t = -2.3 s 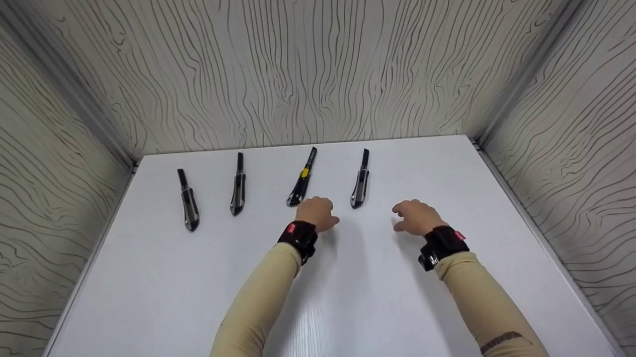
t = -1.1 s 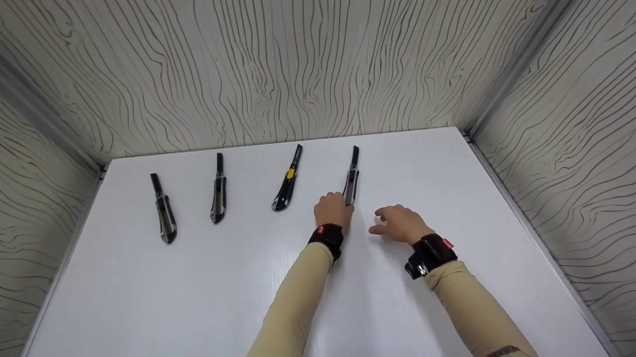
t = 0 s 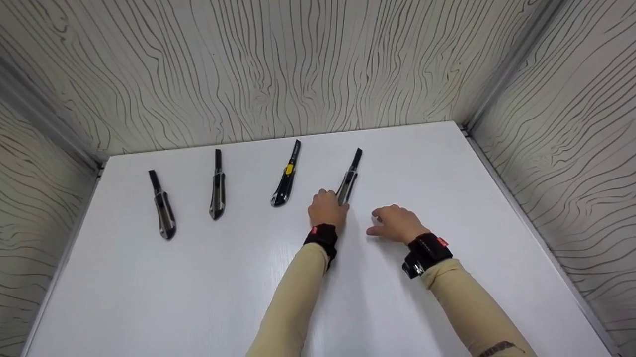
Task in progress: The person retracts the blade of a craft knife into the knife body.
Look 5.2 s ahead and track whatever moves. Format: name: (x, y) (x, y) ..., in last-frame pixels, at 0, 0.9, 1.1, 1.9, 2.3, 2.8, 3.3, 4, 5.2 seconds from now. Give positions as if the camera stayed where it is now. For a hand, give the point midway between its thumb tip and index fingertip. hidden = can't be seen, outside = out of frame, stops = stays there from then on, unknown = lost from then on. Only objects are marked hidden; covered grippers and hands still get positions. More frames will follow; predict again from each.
silver and black craft knife: (348, 183) (334, 194) (334, 201) (333, 215) (333, 217) (331, 220) (327, 221) stops
left hand: (348, 212) (334, 221) (335, 228) (336, 244) (340, 248) (334, 244) (335, 250) (337, 253) (338, 256)
right hand: (377, 232) (364, 220) (361, 218) (346, 212) (341, 211) (334, 213) (330, 214) stops

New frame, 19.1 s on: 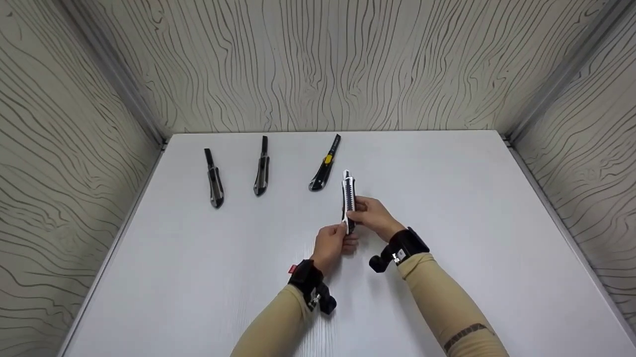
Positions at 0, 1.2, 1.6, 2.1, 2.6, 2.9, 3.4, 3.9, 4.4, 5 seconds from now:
silver and black craft knife: (349, 202) (397, 204) (410, 205) (414, 207) (421, 210) (424, 209) stops
left hand: (357, 236) (405, 241) (418, 242) (418, 245) (405, 237) (399, 236) (393, 235) (388, 235) (368, 223) (328, 204)
right hand: (354, 217) (404, 216) (418, 218) (421, 221) (429, 222) (433, 220) (433, 220) (436, 221) (434, 212) (375, 205)

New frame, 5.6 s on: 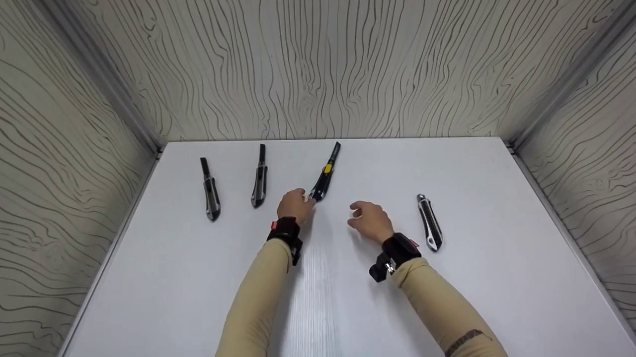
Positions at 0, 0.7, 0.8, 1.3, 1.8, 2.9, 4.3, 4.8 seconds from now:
black craft knife with yellow slider: (326, 176) (326, 174) (326, 174) (326, 174) (331, 170) (350, 205) (355, 210) (357, 212)
left hand: (317, 205) (328, 206) (328, 206) (327, 204) (331, 199) (348, 237) (358, 251) (365, 254)
right hand: (357, 222) (359, 221) (360, 222) (362, 223) (363, 222) (368, 210) (361, 210) (360, 209)

